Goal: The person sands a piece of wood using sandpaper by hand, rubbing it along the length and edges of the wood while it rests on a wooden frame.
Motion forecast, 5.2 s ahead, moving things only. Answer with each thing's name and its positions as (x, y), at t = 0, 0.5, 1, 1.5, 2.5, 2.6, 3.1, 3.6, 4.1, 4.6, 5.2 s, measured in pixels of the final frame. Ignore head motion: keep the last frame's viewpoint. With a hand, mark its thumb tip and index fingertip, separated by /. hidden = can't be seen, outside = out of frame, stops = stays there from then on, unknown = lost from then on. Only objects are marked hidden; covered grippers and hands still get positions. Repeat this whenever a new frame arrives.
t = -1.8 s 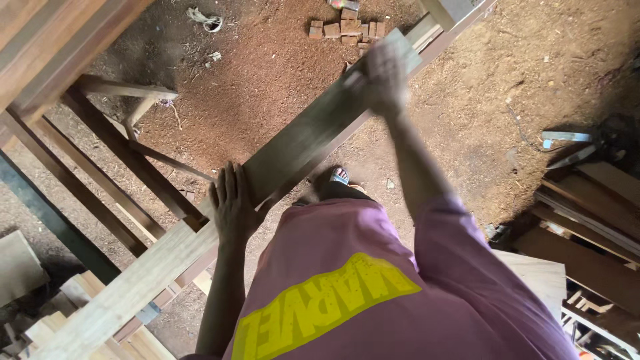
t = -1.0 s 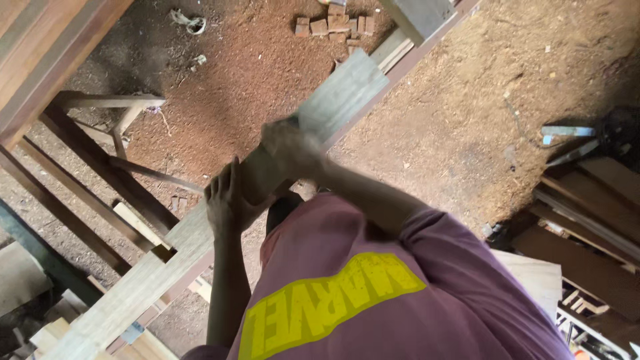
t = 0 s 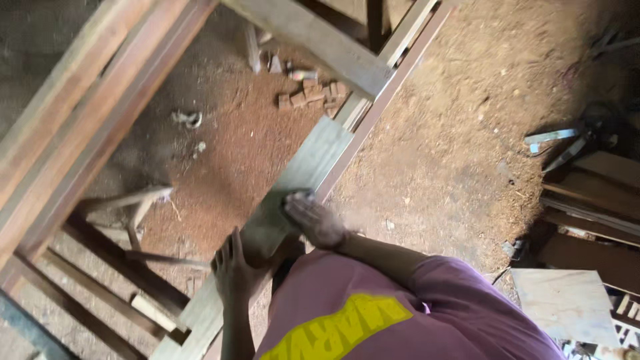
dark folded sandpaper: (296, 203) (267, 225) (265, 213) (267, 212) (280, 201) (289, 180) (314, 153) (321, 147) (322, 156) (322, 157) (335, 139)
left hand: (280, 259)/(236, 226) (278, 256)/(241, 225) (271, 248)/(244, 226) (272, 252)/(244, 226) (275, 247)/(245, 228) (275, 247)/(245, 228) (275, 247)/(245, 227) (271, 247)/(246, 225) (278, 246)/(247, 223) stops
right hand: (306, 218)/(291, 203) (272, 260)/(257, 239) (270, 236)/(254, 220) (274, 216)/(263, 204) (286, 209)/(270, 200) (291, 194)/(281, 181) (309, 172)/(302, 156) (316, 156)/(306, 148) (315, 172)/(312, 157) (318, 173)/(318, 164) (324, 147)/(322, 133)

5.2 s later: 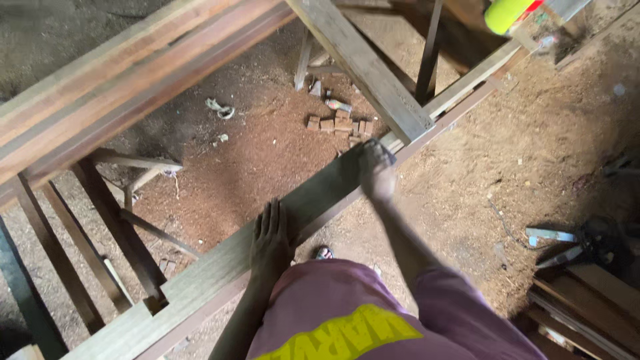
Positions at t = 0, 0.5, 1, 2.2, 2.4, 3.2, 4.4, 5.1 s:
dark folded sandpaper: (377, 155) (361, 155) (355, 167) (372, 157) (334, 182) (302, 217) (299, 227) (265, 236)
left hand: (299, 233)/(278, 203) (298, 233)/(277, 203) (301, 233)/(280, 205) (300, 231)/(279, 203) (301, 229)/(279, 202) (311, 239)/(295, 213) (312, 236)/(302, 217) (272, 240)/(270, 216)
right hand: (365, 160)/(368, 147) (343, 168)/(349, 153) (342, 177)/(339, 163) (363, 167)/(362, 150) (338, 195)/(332, 178) (318, 203)/(310, 202) (326, 184)/(325, 171) (322, 169)/(330, 166)

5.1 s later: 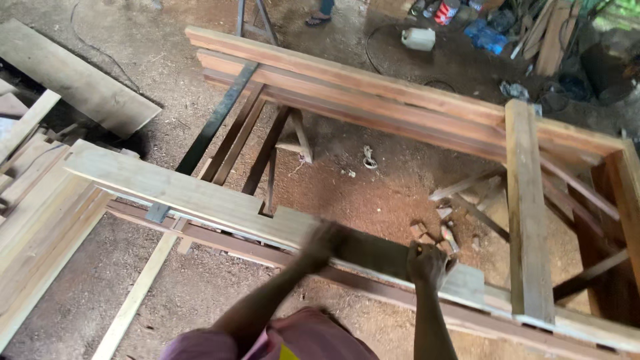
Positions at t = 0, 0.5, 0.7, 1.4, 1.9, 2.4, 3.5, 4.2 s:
dark folded sandpaper: (328, 237) (342, 240) (270, 201) (295, 216) (239, 205) (249, 214) (270, 230) (235, 220)
left hand: (329, 244)/(346, 230) (345, 252)/(356, 237) (288, 214)/(288, 194) (298, 228)/(309, 209) (257, 216)/(256, 197) (252, 219)/(255, 201) (278, 247)/(278, 226) (243, 224)/(249, 207)
right hand: (410, 242)/(415, 247) (399, 232)/(414, 235) (402, 229)/(418, 231) (405, 231)/(413, 231) (381, 228)/(389, 232) (386, 232)/(395, 235) (286, 238)/(293, 216) (307, 232)/(317, 226)

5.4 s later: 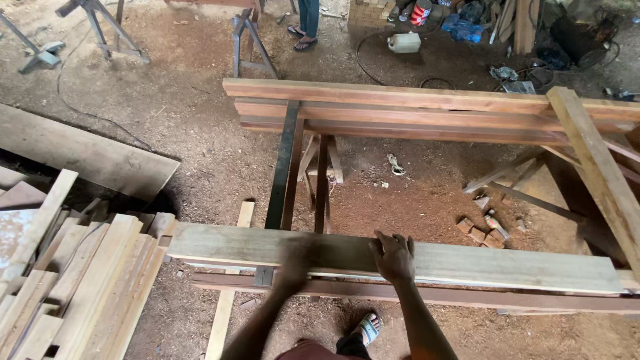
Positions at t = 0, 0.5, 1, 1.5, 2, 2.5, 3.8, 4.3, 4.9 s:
dark folded sandpaper: (298, 252) (324, 253) (275, 233) (230, 241) (199, 242) (245, 243) (179, 232) (184, 233) (248, 229)
left hand: (305, 254)/(313, 239) (328, 263)/(331, 250) (282, 241)/(282, 224) (248, 240)/(237, 222) (225, 240)/(211, 221) (252, 243)/(253, 226) (191, 226)/(181, 216) (196, 232)/(195, 211) (267, 235)/(259, 216)
right hand: (371, 244)/(376, 232) (371, 246)/(379, 235) (375, 244)/(383, 234) (340, 246)/(348, 226) (317, 243)/(317, 229) (317, 241)/(319, 228) (316, 240)/(318, 231) (317, 239)/(317, 225) (291, 254)/(300, 225)

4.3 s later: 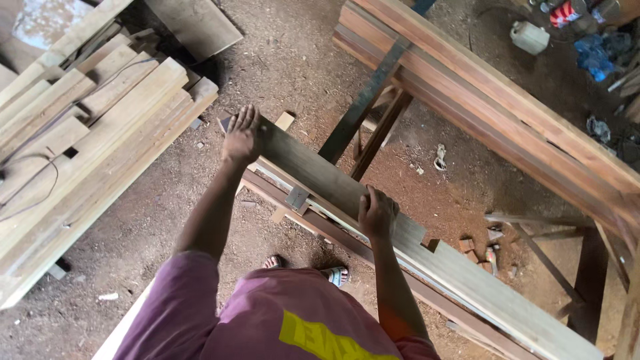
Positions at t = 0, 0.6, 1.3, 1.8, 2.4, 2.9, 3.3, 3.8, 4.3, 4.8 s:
dark folded sandpaper: (246, 126) (306, 155) (289, 148) (295, 162) (287, 155) (305, 171) (283, 144) (292, 171) (275, 147) (293, 169)
left hand: (257, 131)/(264, 110) (320, 169)/(322, 147) (297, 165)/(309, 147) (293, 168)/(309, 157) (296, 167)/(309, 154) (298, 182)/(311, 170) (291, 163)/(300, 148) (289, 168)/(301, 154) (295, 167)/(291, 143) (290, 173)/(303, 161)
right hand: (364, 197)/(370, 184) (334, 199)/(356, 177) (330, 169)/(345, 157) (332, 173)/(349, 162) (331, 178)/(348, 164) (337, 178)/(352, 167) (337, 179)/(353, 167) (335, 180)/(352, 169) (331, 183)/(349, 171) (329, 183)/(348, 171)

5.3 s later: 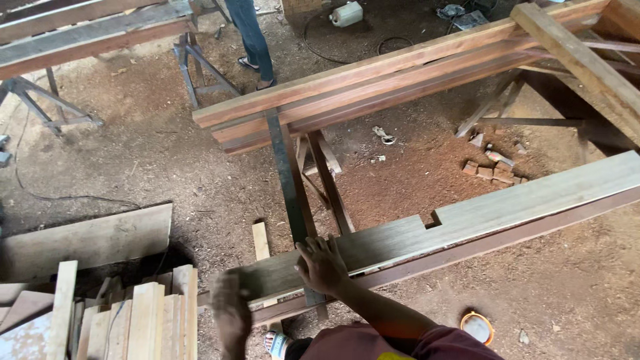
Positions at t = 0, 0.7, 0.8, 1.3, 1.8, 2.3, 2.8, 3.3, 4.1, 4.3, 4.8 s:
dark folded sandpaper: (230, 288) (218, 286) (205, 280) (232, 272) (244, 271) (260, 271) (286, 270) (280, 279) (390, 224) (329, 269) (387, 231)
left hand: (242, 288)/(236, 270) (230, 281)/(230, 272) (214, 268)/(201, 260) (249, 265)/(240, 248) (264, 269)/(255, 252) (267, 274)/(265, 253) (298, 289)/(293, 260) (271, 288)/(259, 263) (289, 290)/(274, 253) (290, 286)/(275, 249) (278, 279)/(271, 251)
right hand: (296, 265)/(300, 240) (296, 260)/(301, 236) (296, 260)/(301, 236) (297, 262)/(302, 237) (299, 259)/(300, 239) (300, 259)/(300, 240) (288, 282)/(286, 246) (287, 296)/(276, 272) (371, 224)/(381, 207) (328, 258)/(322, 242) (371, 241)/(376, 216)

